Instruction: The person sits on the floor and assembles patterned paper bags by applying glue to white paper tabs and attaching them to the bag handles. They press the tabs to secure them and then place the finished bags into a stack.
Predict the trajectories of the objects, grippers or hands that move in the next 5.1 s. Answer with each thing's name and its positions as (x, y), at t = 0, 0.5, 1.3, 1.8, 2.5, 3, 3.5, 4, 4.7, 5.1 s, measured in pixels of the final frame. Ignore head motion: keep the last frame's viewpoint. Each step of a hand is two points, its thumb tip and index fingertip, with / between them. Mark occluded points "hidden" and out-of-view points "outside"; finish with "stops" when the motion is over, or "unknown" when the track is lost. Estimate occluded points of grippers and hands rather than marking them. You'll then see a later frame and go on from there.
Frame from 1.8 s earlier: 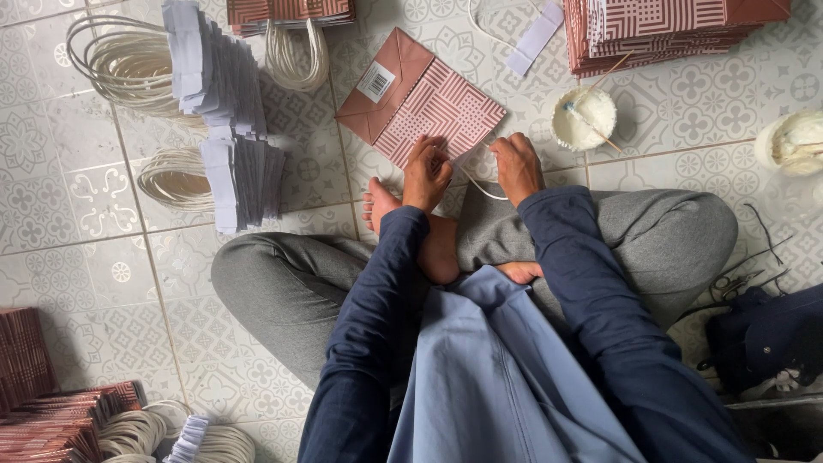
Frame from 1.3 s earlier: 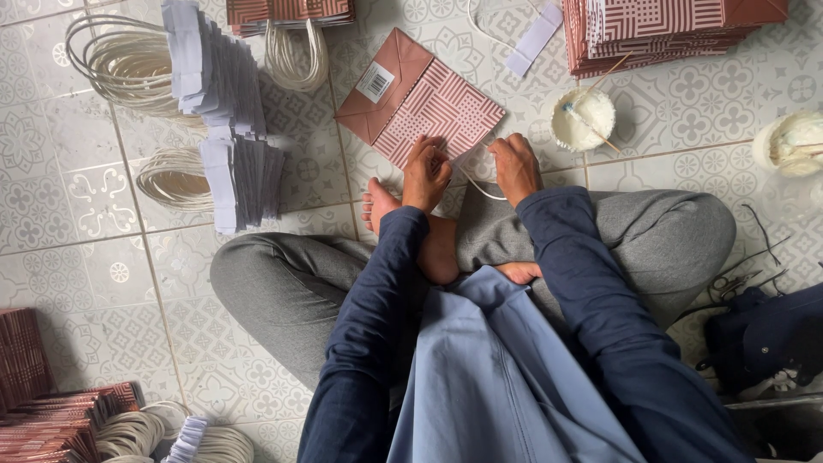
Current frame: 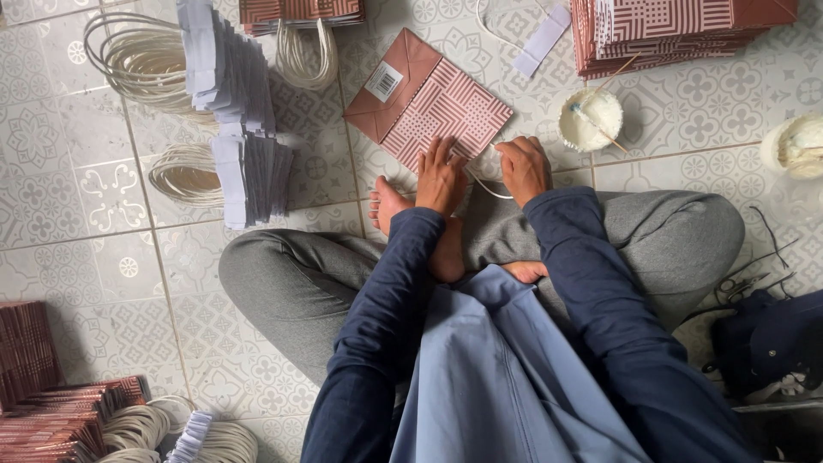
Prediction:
copper patterned paper bag: (428, 105) (430, 105) (428, 104) (426, 102) (427, 105) (429, 108) (431, 106) (431, 109) (429, 108) (446, 75)
white cord handle with paper tab: (490, 181) (486, 179) (482, 174) (478, 173) (496, 177) hidden hidden hidden (490, 171) (523, 152)
left hand: (463, 175)/(464, 165) (462, 174)/(464, 163) (448, 161)/(448, 156) (446, 160)/(448, 157) (459, 173)/(467, 155) (469, 200)/(467, 162) (476, 201)/(466, 169) (473, 201)/(467, 169) (471, 194)/(470, 165) (481, 188)/(478, 154)
right hand: (505, 152)/(497, 149) (487, 166)/(480, 166) (486, 164)/(477, 164) (468, 164)/(475, 153) (514, 135)/(506, 139) (466, 145)/(475, 115) (456, 172)/(455, 144) (453, 152)/(457, 118) (466, 118)/(476, 79) (513, 65)/(508, 53)

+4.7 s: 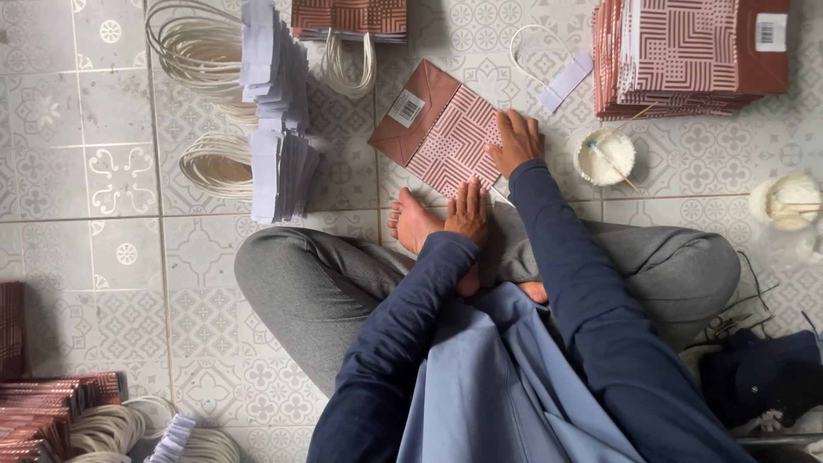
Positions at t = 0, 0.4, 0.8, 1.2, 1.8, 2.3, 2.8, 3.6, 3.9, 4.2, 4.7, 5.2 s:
copper patterned paper bag: (449, 132) (473, 104) (462, 118) (454, 122) (462, 115) stops
white cord handle with paper tab: (502, 197) (540, 183) (538, 187) (537, 180) stops
white cord handle with paper tab: (552, 68) (552, 68) (552, 68) (552, 70) (477, 158) (484, 159) stops
wooden glue applicator stick: (613, 166) (613, 166) (613, 166) (613, 166) (613, 166) (615, 157) (615, 153) (588, 151) (546, 161) (536, 190) (546, 162) (547, 160)
left hand: (481, 217)/(483, 190) (495, 211)/(496, 180) (479, 210)/(473, 199) (473, 200)/(471, 200) (478, 172)/(488, 164) (476, 169)/(488, 177) (476, 163)/(495, 172) (479, 169)/(493, 177) stops
right hand: (487, 146)/(499, 112) (539, 103)/(536, 92) (471, 179)/(465, 172) (513, 125)/(529, 107) (504, 220)/(505, 211) (631, 181)/(631, 164) (619, 149)/(620, 144) (627, 150)/(627, 150) (565, 161)/(569, 155) (536, 186)/(537, 183) (559, 168)/(559, 166) (561, 164)/(560, 162)

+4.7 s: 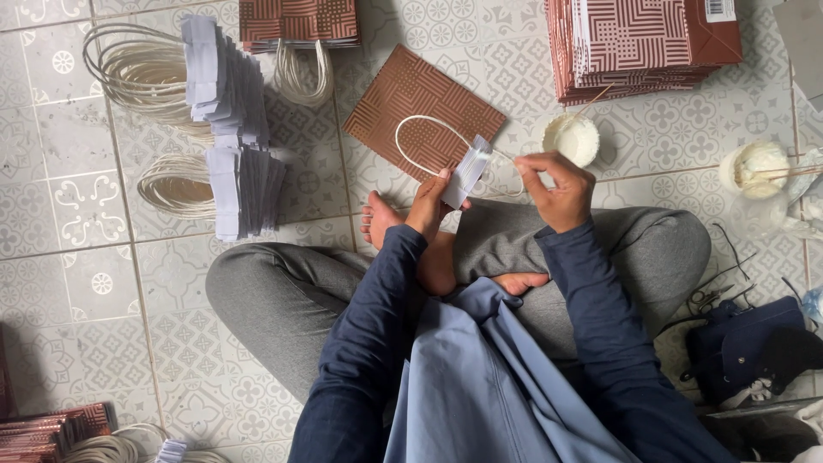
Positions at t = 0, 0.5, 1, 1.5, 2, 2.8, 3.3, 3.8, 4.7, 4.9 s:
wooden glue applicator stick: (505, 156) (506, 154) (504, 157) (484, 182) (492, 165) (464, 204) (496, 155) (540, 133) (589, 141) (590, 141)
left hand: (446, 169)/(462, 171) (448, 170)/(464, 172) (446, 168)/(461, 168) (443, 164)/(459, 158) stops
right hand: (518, 161)/(517, 159) (520, 157)/(518, 155) (514, 168)/(513, 166) (493, 182)/(489, 180) (506, 164)/(503, 162) (471, 208)/(466, 214) (512, 160)/(507, 158) (570, 138)/(571, 129) (608, 148)/(607, 144) (613, 156)/(605, 146)

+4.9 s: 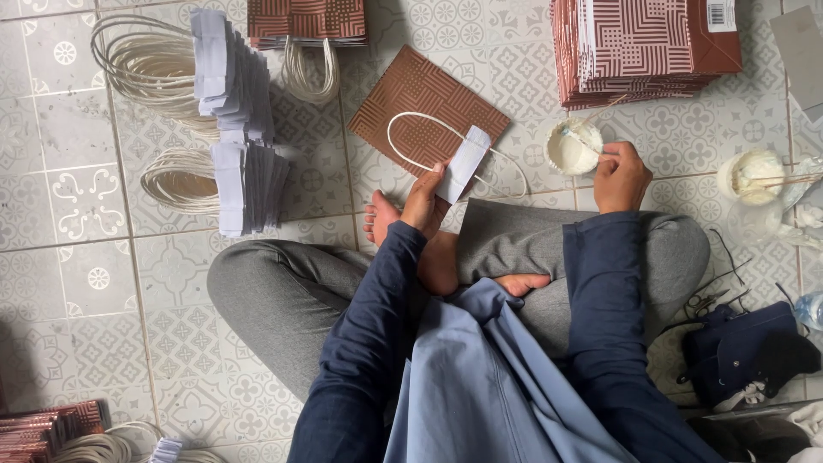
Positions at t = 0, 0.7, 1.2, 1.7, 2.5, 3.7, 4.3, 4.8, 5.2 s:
white cord handle with paper tab: (502, 174) (502, 174) (502, 174) (502, 174) (488, 146) (486, 196) stops
white cord handle with paper tab: (445, 153) (449, 154) (484, 169) (570, 119) (480, 187) (476, 175) stops
left hand: (442, 163)/(458, 158) (446, 165)/(461, 161) (466, 184)/(479, 155) (474, 188)/(463, 139) (450, 159)/(454, 147) (451, 178)/(452, 154) (449, 182)/(447, 153) stops
right hand: (613, 161)/(606, 151) (619, 153)/(616, 145) (509, 184)/(513, 173) (610, 133)/(608, 133) (518, 185)/(510, 180) (498, 169)/(497, 168) stops

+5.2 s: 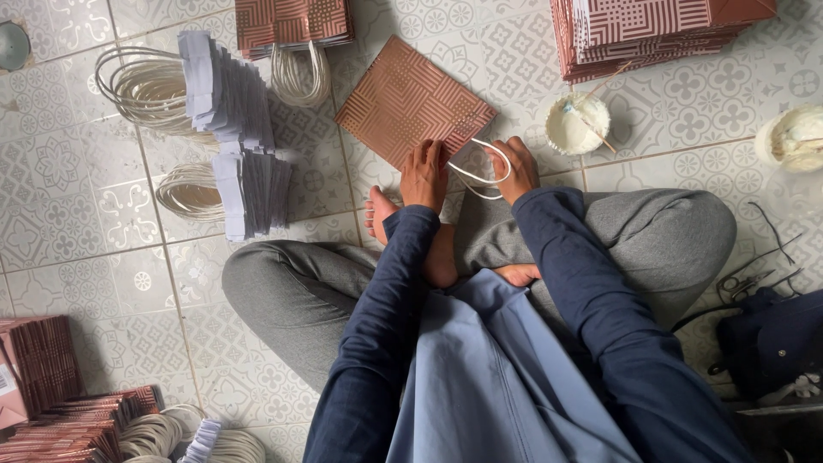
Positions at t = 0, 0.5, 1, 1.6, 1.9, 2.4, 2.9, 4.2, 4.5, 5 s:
white cord handle with paper tab: (477, 159) (481, 161) (480, 167) (474, 171) (474, 175) stops
left hand: (444, 174)/(438, 144) (444, 169)/(440, 146) (445, 167)/(441, 146) (450, 174)/(442, 143) (453, 170)/(441, 140) (463, 176)/(444, 141) (458, 175)/(440, 139) (433, 160)/(398, 140) (440, 170)/(398, 152) (435, 183)/(399, 169)
right hand: (492, 154)/(487, 153) (492, 155)/(493, 150) (513, 164)/(495, 150) (477, 153)/(474, 139) (434, 167)/(433, 134) (436, 140)/(434, 104) (422, 107)/(418, 76) (415, 152)/(394, 132) (432, 128)/(427, 96) (469, 119)/(479, 84)

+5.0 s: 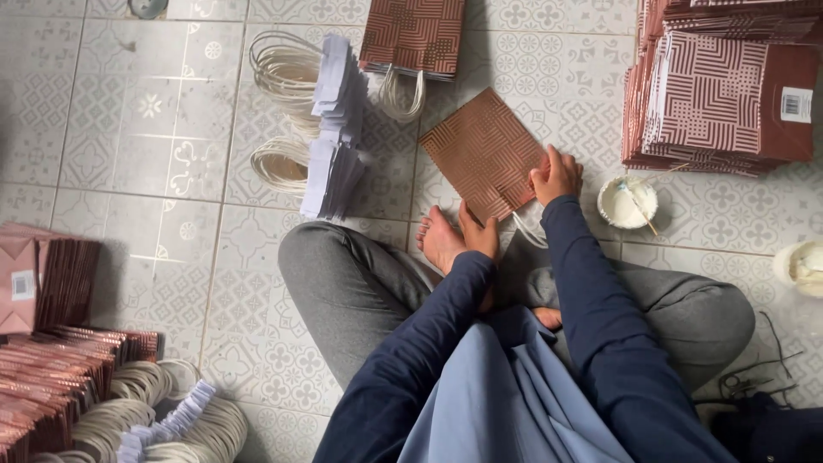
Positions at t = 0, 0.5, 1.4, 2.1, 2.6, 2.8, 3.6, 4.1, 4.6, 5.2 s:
copper patterned paper bag: (486, 157) (535, 133) (415, 19) stops
white cord handle with paper tab: (529, 231) (567, 221) (412, 94) (400, 90) stops
white cord handle with paper tab: (530, 226) (566, 214) (413, 92) (400, 87) stops
copper patterned paper bag: (736, 98) (736, 98) (736, 98) (736, 98) (737, 90) (749, 92) (578, 122) (490, 159) (480, 153) (480, 153)
left hand: (491, 218)/(460, 197) (512, 208)/(487, 182) (397, 63)/(390, 47) (623, 93)/(629, 43) (661, 137)/(672, 104) (663, 137)/(671, 106) (506, 144)/(498, 127) (471, 206)/(465, 204) (290, 158)/(282, 147) (295, 169)/(279, 185)
right hand: (532, 172)/(548, 145) (590, 134)/(594, 113) (444, 55)/(460, 41) (729, 98)/(750, 72) (791, 140)/(817, 137) outside (623, 137)/(632, 109) (512, 135)/(516, 110) (405, 146)/(397, 128) (306, 152)/(311, 128)

